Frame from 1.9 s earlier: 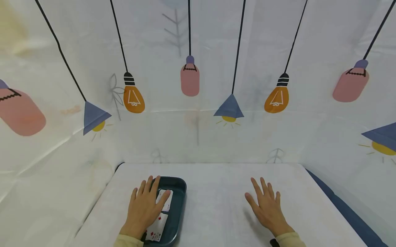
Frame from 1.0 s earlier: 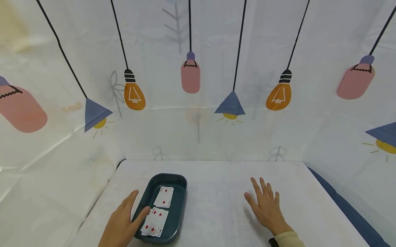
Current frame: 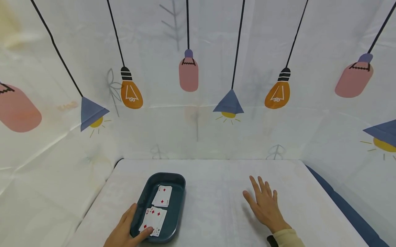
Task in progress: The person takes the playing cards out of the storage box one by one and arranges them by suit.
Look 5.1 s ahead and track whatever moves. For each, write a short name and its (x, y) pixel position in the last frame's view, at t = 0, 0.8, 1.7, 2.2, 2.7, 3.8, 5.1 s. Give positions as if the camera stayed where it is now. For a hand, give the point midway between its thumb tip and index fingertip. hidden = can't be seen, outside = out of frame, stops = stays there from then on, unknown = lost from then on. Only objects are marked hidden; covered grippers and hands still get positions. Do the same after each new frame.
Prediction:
right hand: (250, 186) (244, 186) (224, 186) (207, 186) (194, 186) (176, 188) (164, 188)

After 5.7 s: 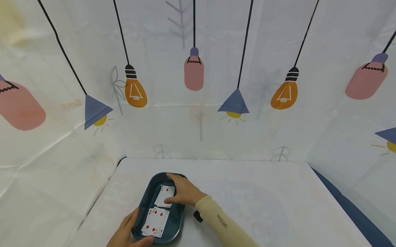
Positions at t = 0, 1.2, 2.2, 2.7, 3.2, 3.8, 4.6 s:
two of diamonds playing card: (165, 196) (165, 196) (164, 195) (164, 195) (165, 197) (167, 193) (173, 187)
right hand: (164, 190) (164, 196) (165, 199) (164, 197) (163, 201) (165, 195) (170, 189)

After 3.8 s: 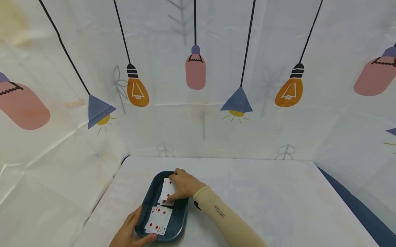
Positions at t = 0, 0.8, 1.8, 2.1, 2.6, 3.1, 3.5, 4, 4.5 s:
two of diamonds playing card: (168, 189) (174, 184) (192, 182) (201, 182) (210, 190) (212, 195) stops
right hand: (167, 192) (172, 186) (190, 184) (200, 185) (210, 193) (213, 198) stops

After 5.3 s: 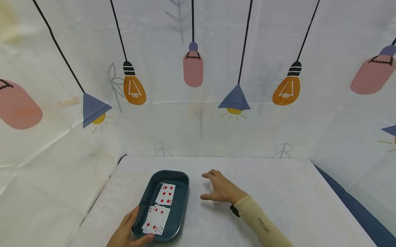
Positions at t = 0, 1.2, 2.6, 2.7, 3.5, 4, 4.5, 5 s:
right hand: (202, 188) (175, 187) (164, 194) (164, 195) (165, 197) stops

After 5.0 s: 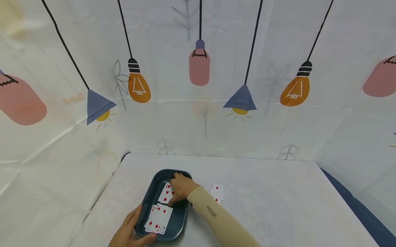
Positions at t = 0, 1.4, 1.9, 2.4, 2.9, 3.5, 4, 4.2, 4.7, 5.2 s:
six of hearts playing card: (167, 193) (166, 193) (167, 193) (167, 192) (167, 192) (168, 191) (169, 192) (170, 191) (178, 187) (188, 183)
right hand: (169, 198) (170, 199) (169, 197) (169, 196) (169, 195) (167, 194) (168, 195) (170, 195) (176, 190) (188, 186)

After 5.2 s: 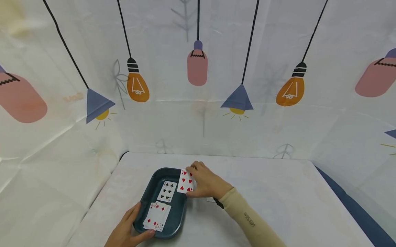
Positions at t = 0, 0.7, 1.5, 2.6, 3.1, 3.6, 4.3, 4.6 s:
six of hearts playing card: (186, 181) (201, 183) (220, 187) (233, 193) stops
right hand: (186, 184) (201, 186) (221, 191) (234, 197) (235, 198) (235, 198) (226, 192) (222, 192)

